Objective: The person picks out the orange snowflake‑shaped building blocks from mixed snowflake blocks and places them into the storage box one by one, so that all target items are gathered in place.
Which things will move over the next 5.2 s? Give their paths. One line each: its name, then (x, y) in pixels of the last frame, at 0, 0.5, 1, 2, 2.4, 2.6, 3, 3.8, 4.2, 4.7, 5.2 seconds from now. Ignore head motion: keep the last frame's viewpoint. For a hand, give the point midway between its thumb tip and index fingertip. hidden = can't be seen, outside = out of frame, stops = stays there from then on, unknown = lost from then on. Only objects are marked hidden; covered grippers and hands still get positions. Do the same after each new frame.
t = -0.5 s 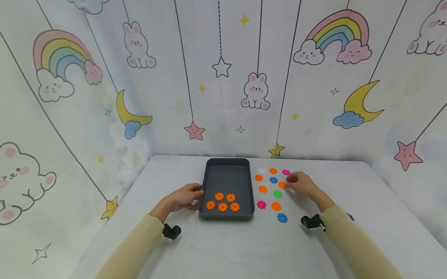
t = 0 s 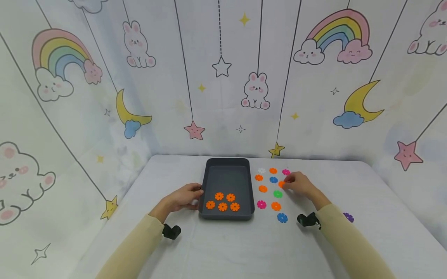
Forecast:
orange snowflake block: (282, 184) (284, 184) (277, 181) (242, 195) stops
right hand: (286, 185) (288, 185) (281, 181) (245, 194) (243, 197) (243, 197) (245, 195) (272, 196) (278, 205) stops

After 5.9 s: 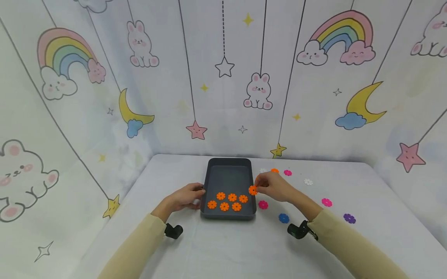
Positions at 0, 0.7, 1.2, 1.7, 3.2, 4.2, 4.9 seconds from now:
orange snowflake block: (253, 190) (239, 187) stops
orange snowflake block: hidden hidden hidden hidden (264, 188) (249, 180) (230, 185)
right hand: (257, 190) (242, 187) (241, 188) (241, 186) (266, 189) (253, 179) (232, 184)

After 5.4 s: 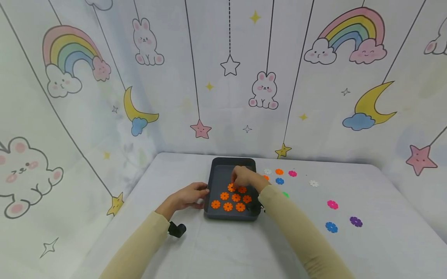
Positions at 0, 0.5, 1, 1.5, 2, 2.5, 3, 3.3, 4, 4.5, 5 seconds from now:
orange snowflake block: (265, 178) (265, 178) (265, 178) (265, 178) (264, 178) (264, 178) (266, 175) (256, 171) (223, 181) (221, 186) (220, 186)
right hand: (234, 187) (239, 184) (259, 180) (270, 177) (268, 179) (269, 178) (271, 175) (260, 171) (227, 180) stops

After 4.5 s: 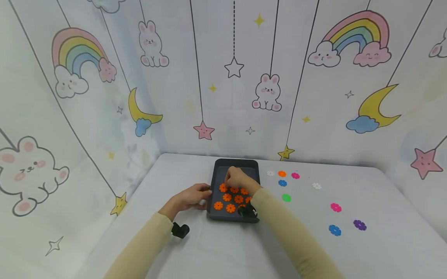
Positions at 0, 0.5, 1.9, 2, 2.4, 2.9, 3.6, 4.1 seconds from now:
orange snowflake block: (282, 174) (282, 174) (282, 174) (282, 174) (281, 173) (282, 173) (260, 165) (240, 170)
right hand: (226, 186) (228, 183) (286, 171) (287, 171) (286, 174) (288, 173) (264, 165) (244, 169)

